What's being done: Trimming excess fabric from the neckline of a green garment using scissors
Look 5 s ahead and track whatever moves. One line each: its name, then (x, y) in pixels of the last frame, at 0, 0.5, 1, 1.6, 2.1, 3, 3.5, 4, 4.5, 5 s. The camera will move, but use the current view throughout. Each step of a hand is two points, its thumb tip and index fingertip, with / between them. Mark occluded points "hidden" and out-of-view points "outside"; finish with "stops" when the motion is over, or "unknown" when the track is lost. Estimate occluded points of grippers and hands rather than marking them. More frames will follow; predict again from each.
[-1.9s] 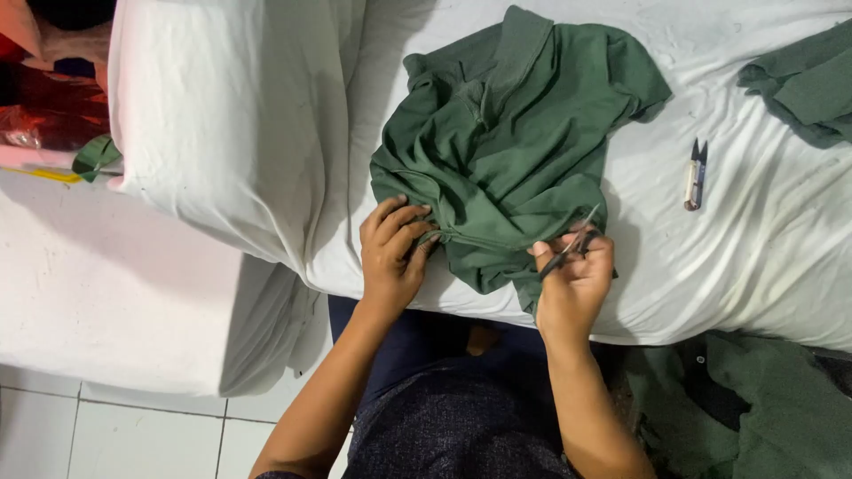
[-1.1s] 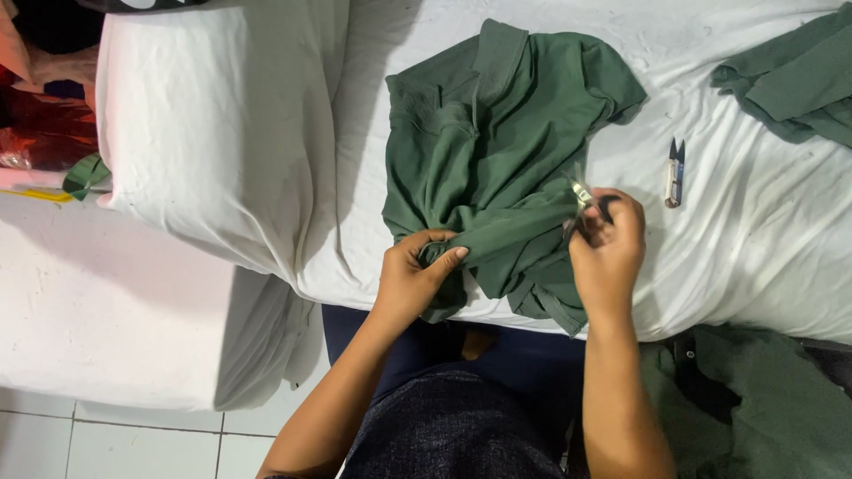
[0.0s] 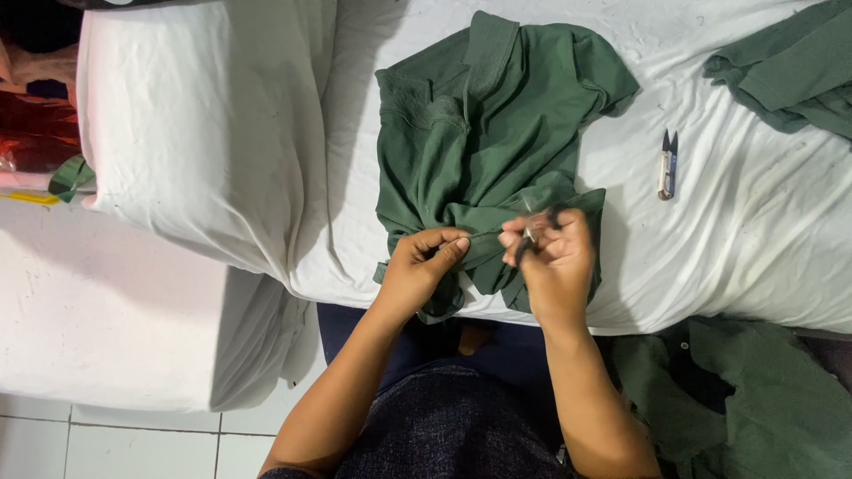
black-handled scissors: (534, 229) (540, 238) (493, 285) (485, 292) (531, 269) (567, 254) (532, 269) (565, 255) (582, 233) (573, 242)
left hand: (468, 239)/(476, 237) (466, 239)/(476, 239) (475, 242)/(475, 236) (453, 225)/(458, 228) (451, 243)/(451, 243) (463, 288)/(461, 277) (473, 305)/(472, 296) (466, 306)/(462, 303) (454, 288)/(451, 276) (488, 325)/(487, 312)
right hand: (502, 234)/(538, 222) (509, 239)/(535, 235) (478, 301)/(480, 316) (477, 309)/(469, 328) (494, 280)/(499, 278) (520, 243)/(526, 241) (488, 273)/(502, 272) (512, 248)/(522, 250) (533, 232)/(538, 235) (519, 246)/(527, 249)

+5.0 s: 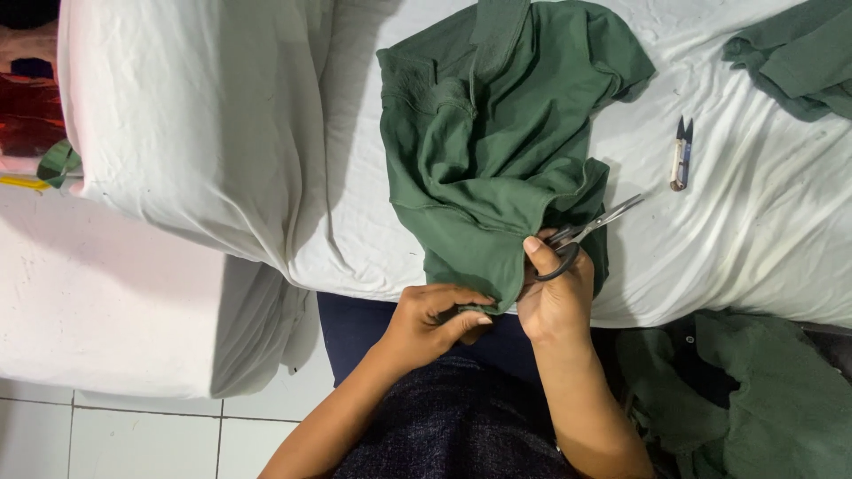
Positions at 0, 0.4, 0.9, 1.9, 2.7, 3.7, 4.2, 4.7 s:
black-handled scissors: (582, 234) (575, 241) (562, 248) (560, 241) (574, 231) (535, 259) (568, 269) (558, 276)
left hand: (492, 318)/(491, 305) (466, 284)/(478, 277) (483, 249)/(482, 241) (462, 250)/(471, 248) (458, 248)/(470, 241) (475, 264)/(473, 252) (444, 251)/(452, 247) (478, 254)/(476, 259)
right hand: (526, 237)/(534, 240) (520, 247)/(530, 248) (509, 257)/(520, 256) (523, 229)/(544, 192) (527, 228)/(541, 200) (495, 259)/(506, 258) (508, 258)/(525, 260) (500, 270)/(516, 269)

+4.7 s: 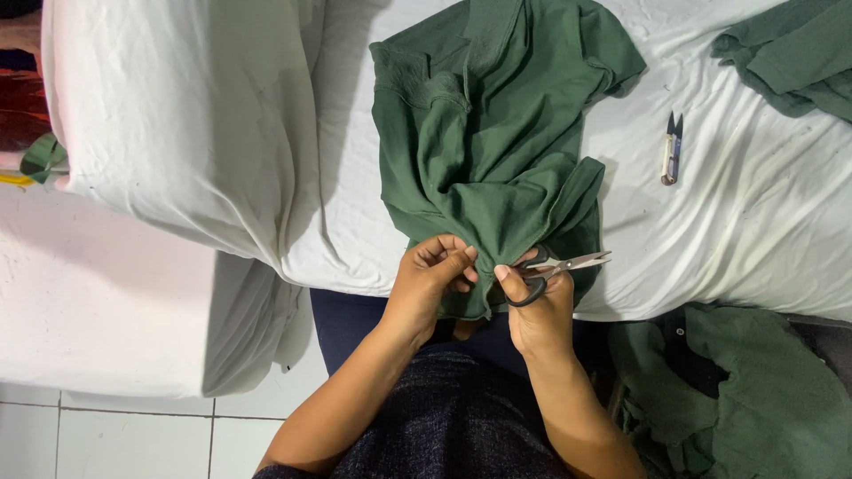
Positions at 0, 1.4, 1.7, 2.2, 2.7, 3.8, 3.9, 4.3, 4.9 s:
black-handled scissors: (552, 270) (555, 273) (549, 280) (560, 274) (576, 273) (583, 242) (581, 250) (567, 252) (561, 247)
left hand: (473, 249)/(471, 253) (459, 251)/(456, 251) (455, 248)/(455, 250) (453, 238)/(453, 248) (443, 238)/(446, 227) (474, 244)/(470, 241) (471, 236)/(468, 236) (486, 251)/(488, 242) (495, 257)/(496, 245)
right hand: (495, 265)/(511, 263) (512, 260)/(533, 266) (506, 264)/(527, 266) (510, 260)/(530, 263) (522, 261)/(542, 264) (525, 242)/(539, 243) (523, 240)/(536, 240) (508, 244)/(526, 245) (501, 246)/(517, 245)

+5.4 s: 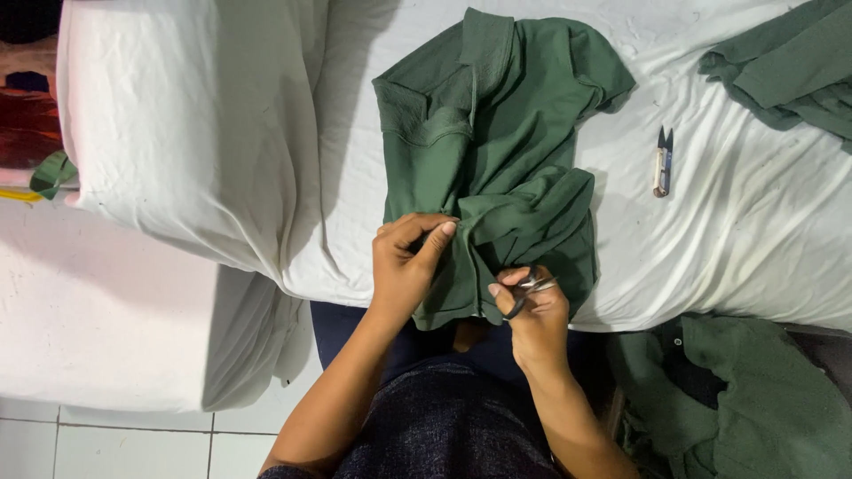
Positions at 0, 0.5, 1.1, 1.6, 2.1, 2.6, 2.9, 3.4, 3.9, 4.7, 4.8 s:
black-handled scissors: (527, 290) (492, 291) (550, 276) (547, 278) (522, 279) (533, 266) (551, 270) (554, 279) (546, 288) (513, 284) (510, 271)
left hand: (452, 221)/(456, 222) (455, 222)/(452, 220) (455, 300)/(436, 284) (455, 283)/(464, 276) (445, 274)/(460, 278) (446, 273)/(448, 277) (434, 264)/(432, 271) (479, 299)/(491, 285) (497, 299)/(487, 282) (429, 260)/(442, 266) (432, 263)/(443, 263)
right hand: (486, 284)/(506, 282) (469, 279)/(487, 281) (500, 274)/(517, 276) (497, 279)/(511, 277) (482, 277)/(502, 275) (488, 264)/(505, 265) (504, 271)/(514, 272) (501, 274)/(497, 264) (496, 283)/(493, 264) (485, 294)/(512, 241) (485, 288)/(503, 250)

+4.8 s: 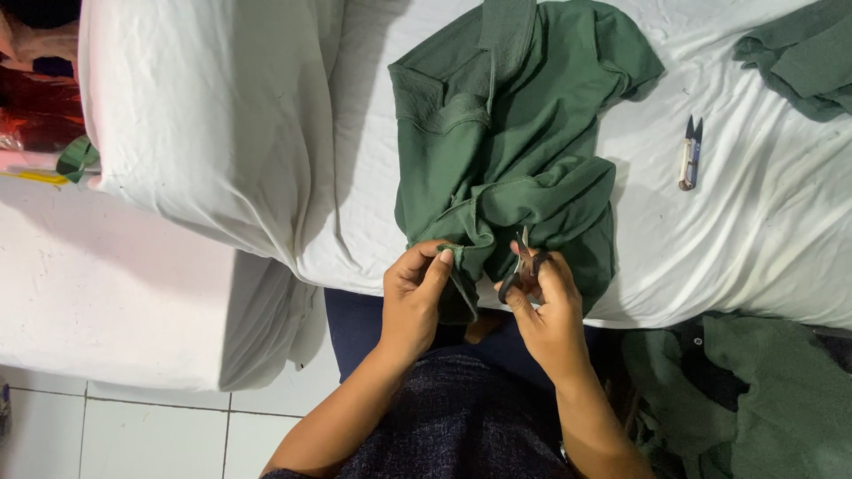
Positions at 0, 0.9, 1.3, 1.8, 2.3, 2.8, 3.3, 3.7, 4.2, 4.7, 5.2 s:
black-handled scissors: (524, 263) (491, 286) (492, 286) (493, 287) (531, 281) (495, 292) (493, 292) (500, 293) (490, 289) stops
left hand: (445, 253)/(456, 253) (458, 265)/(461, 258) (457, 264)/(460, 256) (458, 266)/(461, 257) (452, 262)/(455, 250) (447, 271)/(445, 272) (451, 271)/(450, 273) stops
right hand: (498, 280)/(517, 241) (488, 316)/(508, 300) (493, 316)/(519, 312) (490, 321)/(517, 302) (509, 311)/(522, 296) (486, 327)/(512, 312) (491, 326)/(513, 315) (489, 328)/(519, 315) (490, 323)/(513, 315) stops

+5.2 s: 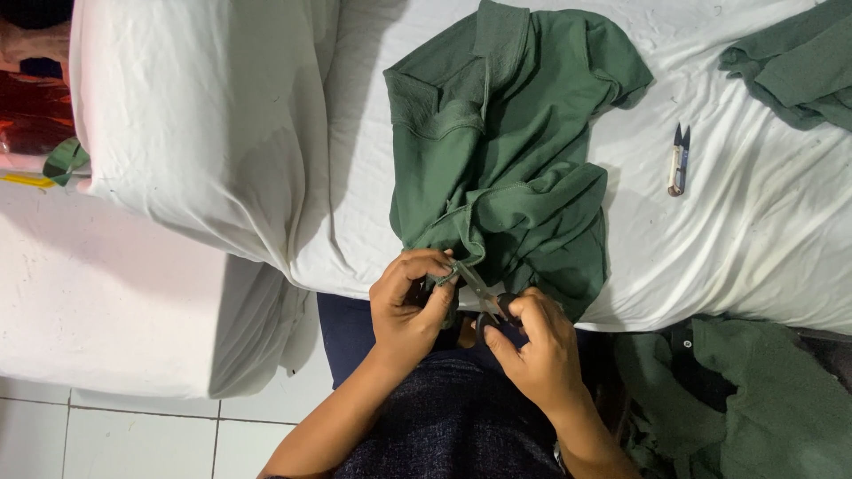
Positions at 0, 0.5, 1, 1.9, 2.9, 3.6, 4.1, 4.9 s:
black-handled scissors: (486, 295) (486, 298) (497, 308) (519, 305) (604, 244) (615, 245) (588, 248) (600, 250)
left hand: (452, 274)/(447, 275) (453, 275)/(447, 275) (447, 278)/(453, 281) (451, 283)/(443, 285) (421, 283)/(425, 265) (416, 278)/(411, 244) (407, 259)/(417, 256) (407, 262)/(401, 240)
right hand: (488, 327)/(513, 323) (488, 328)/(512, 321) (494, 337)/(527, 328) (508, 326)/(528, 331) (555, 256)/(568, 250) (569, 256)/(588, 249) (555, 258)/(573, 253) (563, 263)/(578, 257)

